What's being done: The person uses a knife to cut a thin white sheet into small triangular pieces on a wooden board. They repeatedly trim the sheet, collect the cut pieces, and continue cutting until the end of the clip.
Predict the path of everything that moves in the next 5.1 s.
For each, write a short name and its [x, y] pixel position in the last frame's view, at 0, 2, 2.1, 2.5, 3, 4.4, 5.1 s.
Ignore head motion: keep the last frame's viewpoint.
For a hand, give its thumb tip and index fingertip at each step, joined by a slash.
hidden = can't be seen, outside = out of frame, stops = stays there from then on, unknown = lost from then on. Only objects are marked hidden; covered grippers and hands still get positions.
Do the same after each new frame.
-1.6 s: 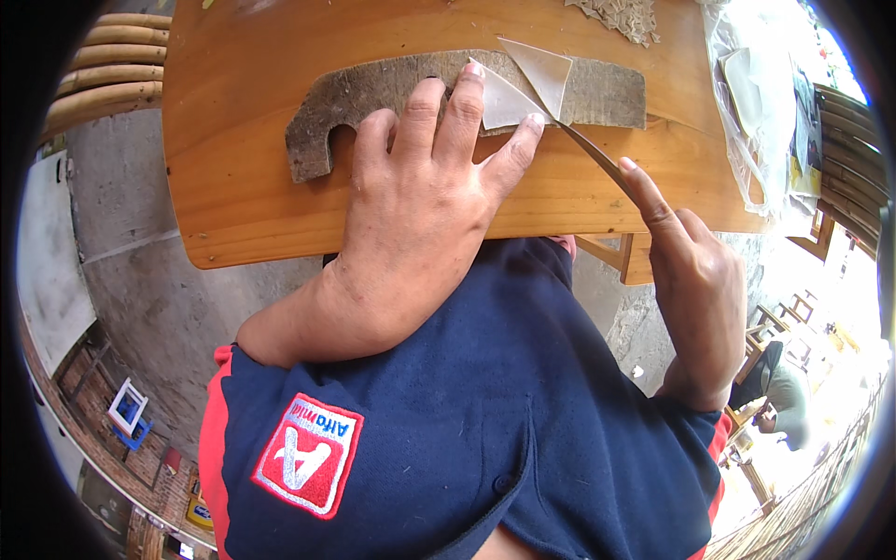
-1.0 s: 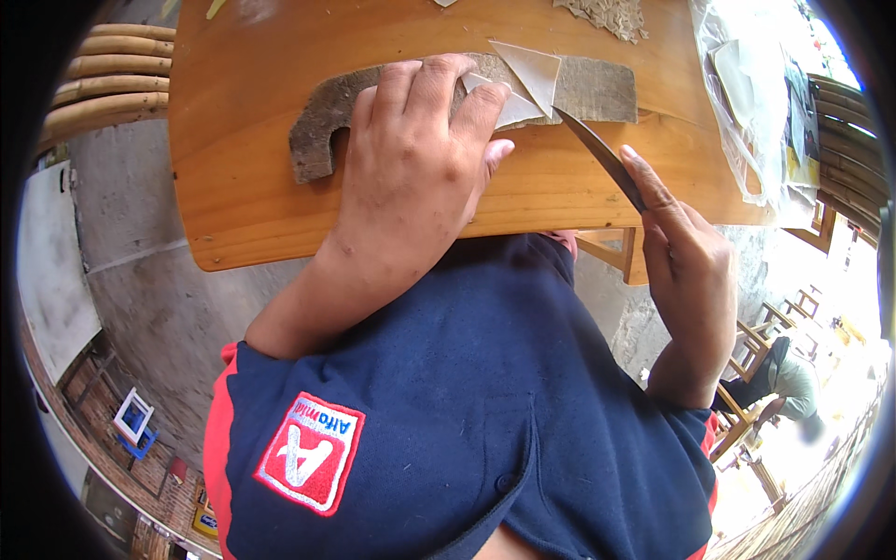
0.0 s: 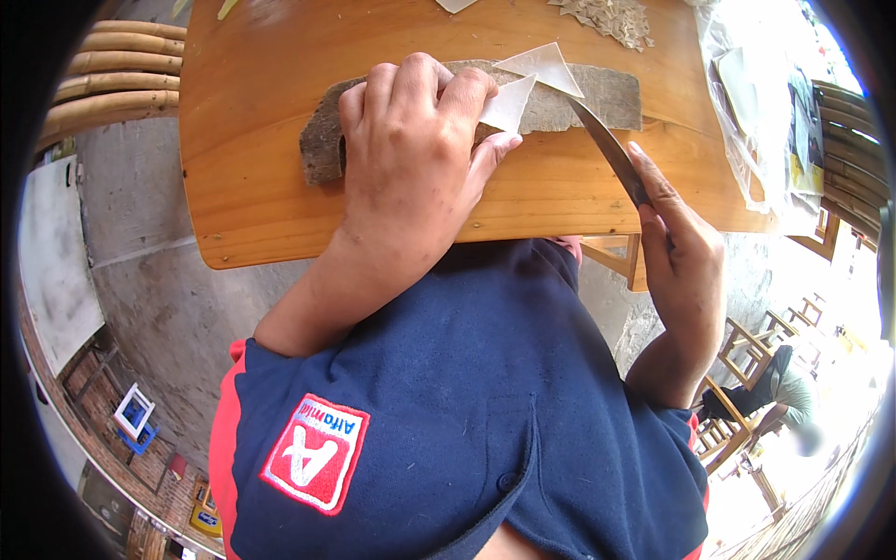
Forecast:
knife with dark metal blade: [619, 160] [525, 131] [526, 133] [539, 160] [552, 179] [575, 155] [604, 173]
thin white sheet: [510, 105] [508, 96] [508, 97] [495, 104] [486, 111] [511, 126] [503, 124]
medium white triangular piece: hidden hidden hidden [518, 93] [518, 93] [530, 79] [531, 79]
left hand: [499, 138]/[485, 89] [481, 174]/[493, 126] [482, 174]/[493, 126] [479, 181]/[497, 121] [484, 154]/[489, 121] [484, 148]/[504, 114] [490, 134]/[502, 98]
right hand: [642, 208]/[634, 146] [571, 232]/[546, 131] [572, 232]/[546, 133] [582, 260]/[562, 155] [586, 262]/[574, 174] [602, 228]/[593, 144] [627, 232]/[619, 161]

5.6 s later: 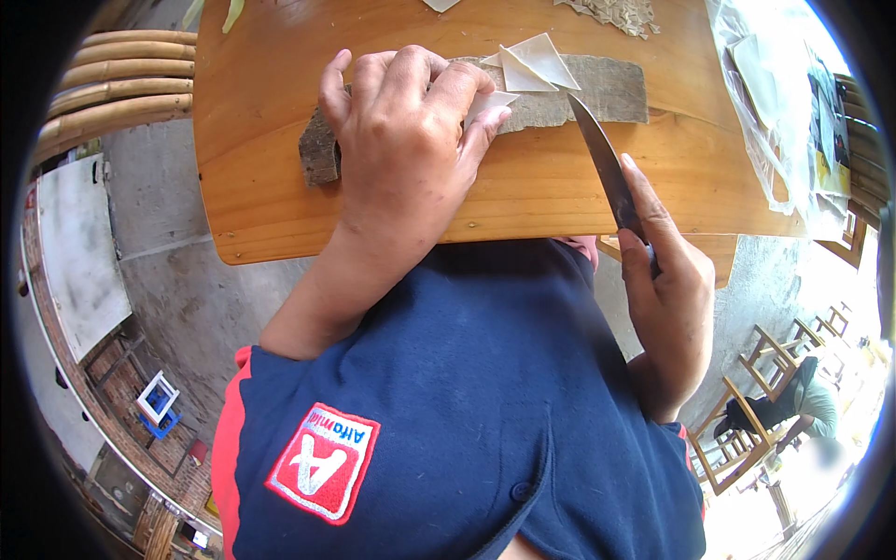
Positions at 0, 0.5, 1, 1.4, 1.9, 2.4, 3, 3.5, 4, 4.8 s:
knife with dark metal blade: [612, 175] [534, 139] [528, 138] [527, 136] [540, 157] [564, 157] [536, 143] [532, 142] [532, 150] [538, 171]
thin white sheet: [494, 102] [492, 108] [492, 109] [492, 113] [489, 118] [485, 113] [481, 104] [478, 106] stops
smaller white triangular piece: hidden hidden hidden hidden [504, 99] [512, 83] stops
left hand: [497, 109]/[480, 84] [475, 147]/[476, 105] [471, 147]/[475, 106] [471, 151]/[475, 110] [472, 146]/[474, 108] [469, 137]/[473, 103] [464, 156]/[477, 115] [458, 154]/[479, 112] [453, 153]/[475, 114] [450, 158]/[463, 114]
right hand: [629, 239]/[624, 164] [589, 220]/[544, 131] [589, 220]/[535, 130] [595, 225]/[532, 131] [593, 247]/[555, 151] [605, 228]/[572, 141] [603, 211]/[547, 139] [603, 213]/[540, 138] [595, 231]/[541, 138] [600, 246]/[553, 160]

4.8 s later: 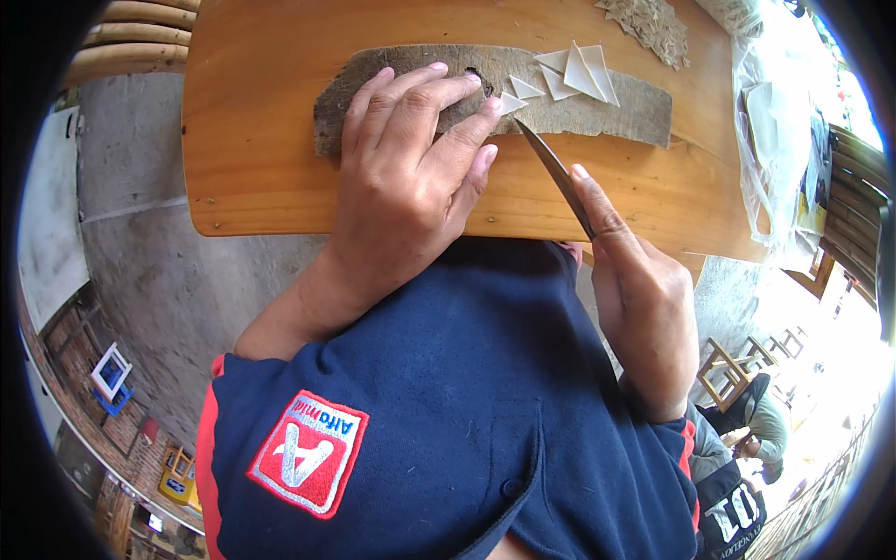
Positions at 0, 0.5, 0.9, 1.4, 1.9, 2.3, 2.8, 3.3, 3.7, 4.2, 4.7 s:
knife with dark metal blade: [559, 175] [556, 155] [552, 151] [568, 166] [574, 167] [576, 166] [562, 152] [551, 157] [577, 170] [579, 170] [627, 182]
tiny white triangular piece: hidden hidden hidden [532, 102] [544, 101] [544, 101] [544, 101] [544, 101] [544, 101] [544, 101] [517, 71]
left hand: [472, 147]/[500, 105] [482, 152]/[505, 111] [481, 151]/[504, 110] [483, 146]/[505, 109] [484, 142]/[507, 101] [486, 146]/[512, 103] [481, 147]/[510, 114] [473, 141]/[504, 112] [474, 143]/[502, 115] [483, 144]/[504, 116] [536, 100]/[536, 82]
right hand: [604, 254]/[581, 168] [608, 234]/[570, 155] [596, 241]/[565, 145] [606, 245]/[583, 158] [615, 240]/[587, 162] [614, 242]/[594, 155] [606, 233]/[574, 143] [590, 250]/[564, 154] [616, 247]/[590, 167] [620, 249]/[590, 170] [649, 251]/[645, 172]

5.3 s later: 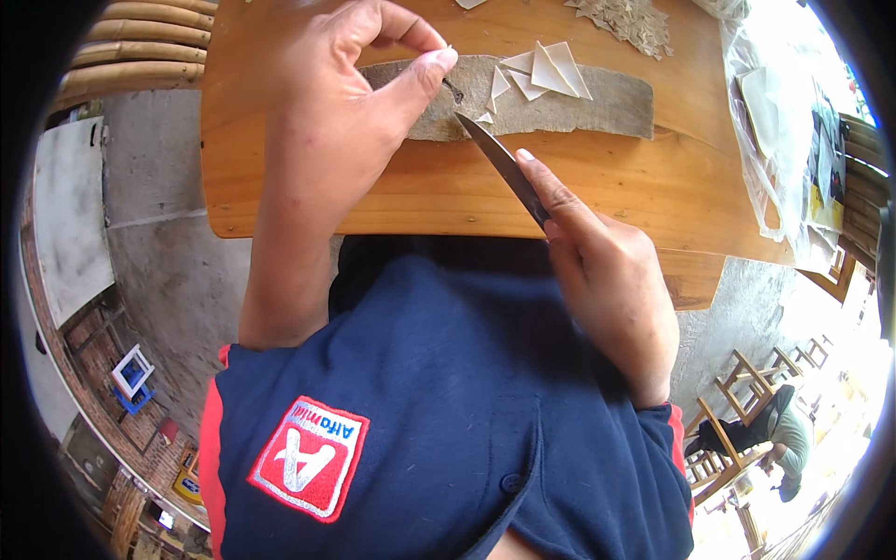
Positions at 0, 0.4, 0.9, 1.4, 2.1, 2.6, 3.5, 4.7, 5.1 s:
knife with dark metal blade: [510, 171] [583, 163] [565, 159] [554, 128] [543, 127] [585, 143] [538, 160] [562, 135] [525, 147]
tiny white triangular piece: [451, 50] [496, 96] [484, 99] [493, 105] [494, 106] [490, 103] hidden [478, 45] [468, 69]
left hand: [420, 65]/[408, 61] [487, 105]/[477, 97] [468, 98]/[464, 90] [473, 139]/[488, 113] [466, 143]/[487, 116] [453, 132]/[474, 104] [498, 78]/[485, 66] [465, 42]/[460, 31] [454, 64]/[455, 56]
right hand: [564, 233]/[530, 158] [613, 222]/[597, 147] [600, 223]/[574, 147] [626, 181]/[569, 124] [622, 187]/[552, 120] [637, 209]/[595, 139] [593, 223]/[551, 148] [603, 199]/[578, 127] [572, 216]/[544, 133]

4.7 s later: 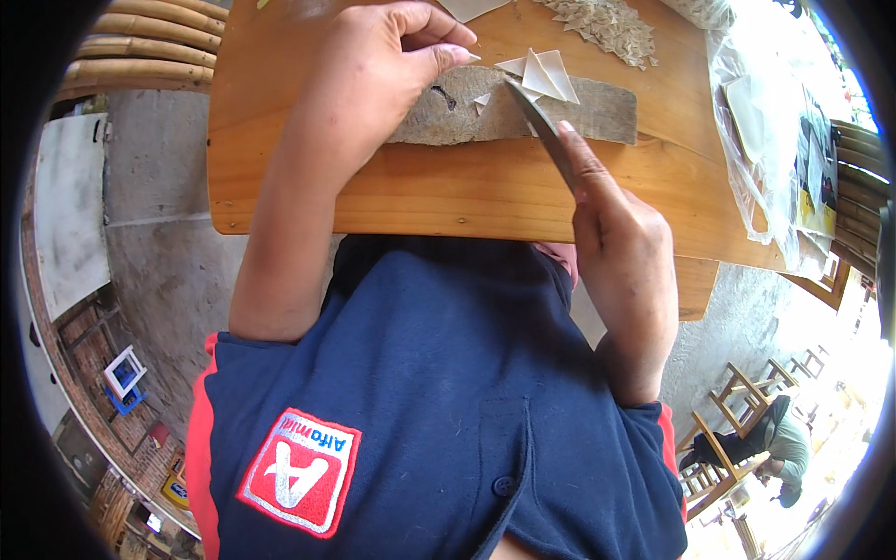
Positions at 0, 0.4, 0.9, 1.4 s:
knife with dark metal blade: [550, 141] [515, 152] [556, 149] [535, 143]
tiny white triangular piece: [473, 57] [463, 80] hidden hidden
left hand: [461, 54]/[457, 44] [450, 75]/[451, 68] [484, 95]/[481, 71] [475, 141]/[488, 106]
right hand: [589, 202]/[564, 134] [560, 219]/[533, 139] [593, 210]/[570, 134] [579, 204]/[547, 132]

